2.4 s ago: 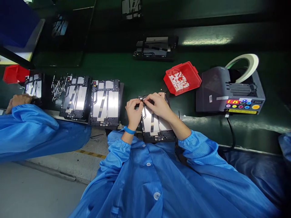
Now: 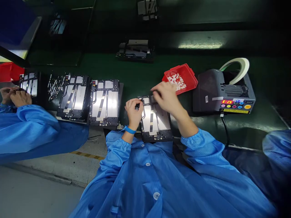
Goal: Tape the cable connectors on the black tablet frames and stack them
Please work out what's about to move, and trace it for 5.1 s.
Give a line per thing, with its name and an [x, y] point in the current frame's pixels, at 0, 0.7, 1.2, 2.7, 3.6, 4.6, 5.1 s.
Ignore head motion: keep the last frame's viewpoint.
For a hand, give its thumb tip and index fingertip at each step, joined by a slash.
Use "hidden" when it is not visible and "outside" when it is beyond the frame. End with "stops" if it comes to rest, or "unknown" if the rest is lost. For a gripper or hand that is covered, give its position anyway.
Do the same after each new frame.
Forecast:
left hand: [140, 104]/[141, 106] [139, 101]/[140, 102] [138, 103]/[140, 104] [134, 104]/[134, 101] [134, 109]/[139, 103] [138, 110]/[143, 103] [139, 109]/[144, 104]
right hand: [157, 92]/[153, 89] [143, 99]/[142, 102] [140, 101]/[141, 103] [141, 99]/[144, 102] [143, 101]/[145, 103] [143, 98]/[144, 101] [143, 98]/[144, 98]

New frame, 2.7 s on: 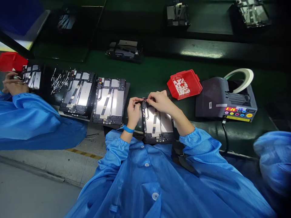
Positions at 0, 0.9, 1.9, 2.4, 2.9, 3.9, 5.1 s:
small piece of white tape: [224, 122] [224, 122] [224, 122] [224, 122] [225, 122] [228, 123] [149, 100]
left hand: [139, 103]/[139, 101] [138, 108]/[144, 103] [142, 109]/[148, 104] [144, 109]/[148, 104] [148, 105]/[148, 108] [143, 108]/[145, 104] [145, 112]/[151, 104]
right hand: [147, 99]/[148, 103] [148, 101]/[149, 104] [148, 98]/[148, 101] [147, 98]/[148, 99] [173, 122]/[169, 128] [225, 127]/[225, 132] [149, 99]/[152, 100]

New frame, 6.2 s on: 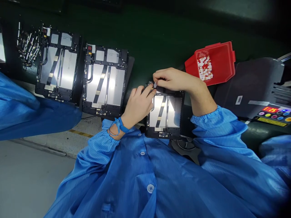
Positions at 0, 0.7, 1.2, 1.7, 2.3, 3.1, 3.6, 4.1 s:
black tablet frame with silver panels: [165, 111] [165, 110] [164, 111] [163, 112] [163, 118] [91, 89] [91, 80] [91, 80]
black tablet frame with silver panels: [103, 3] [103, 3] [103, 3] [103, 3] [103, 3] [103, 3] [90, 5] outside
left hand: [149, 101]/[156, 91] [151, 102]/[157, 88] [150, 102]/[156, 88] [143, 121]/[143, 111] [146, 141]/[142, 117] [72, 107]/[73, 95] [104, 135]/[105, 127] [128, 136]/[134, 132]
right hand: [154, 85]/[159, 86] [153, 86]/[159, 86] [153, 86]/[158, 85] [148, 81]/[158, 80] [182, 128]/[183, 116] [108, 8]/[111, 20] outside outside

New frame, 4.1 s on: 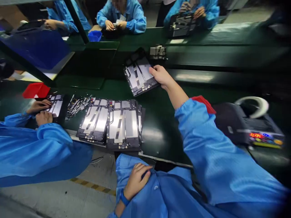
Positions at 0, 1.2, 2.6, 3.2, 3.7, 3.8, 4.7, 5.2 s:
black tablet frame with silver panels: [141, 73] [181, 147] stops
left hand: [153, 175]/[158, 171] [166, 125]/[161, 126] [164, 128]/[165, 131] [163, 128]/[166, 131] [163, 128]/[166, 131] [163, 128]/[165, 131] [167, 127]/[167, 129] [166, 127]/[168, 130]
right hand: [146, 67]/[148, 72] [199, 147]/[192, 143] [167, 126]/[165, 129] [168, 128]/[167, 129] [170, 127]/[171, 129] [184, 117]/[182, 117] [169, 124]/[165, 126] [169, 125]/[165, 126]

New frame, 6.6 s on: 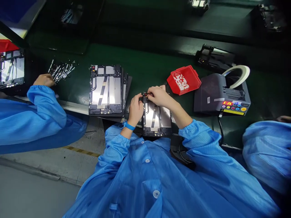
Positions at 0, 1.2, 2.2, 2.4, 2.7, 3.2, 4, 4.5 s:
black tablet frame with silver panels: [106, 90] [106, 90] [106, 90] [104, 90] [102, 87] [95, 80] stops
black tablet frame with silver panels: [157, 114] [157, 115] [155, 114] [155, 114] [152, 107] [156, 107] [158, 114] [158, 114]
stack of black tablet frames: [109, 93] [109, 93] [109, 93] [107, 94] [104, 91] [97, 84] stops
small piece of white tape: [220, 116] [220, 116] [220, 116] [220, 116] [220, 116] [220, 116] [212, 113] [149, 95]
left hand: [139, 102]/[143, 97] [145, 106]/[149, 99] unknown
right hand: [148, 95]/[149, 97] [149, 93]/[150, 97] [129, 95]/[124, 89] [126, 102]/[132, 95] unknown

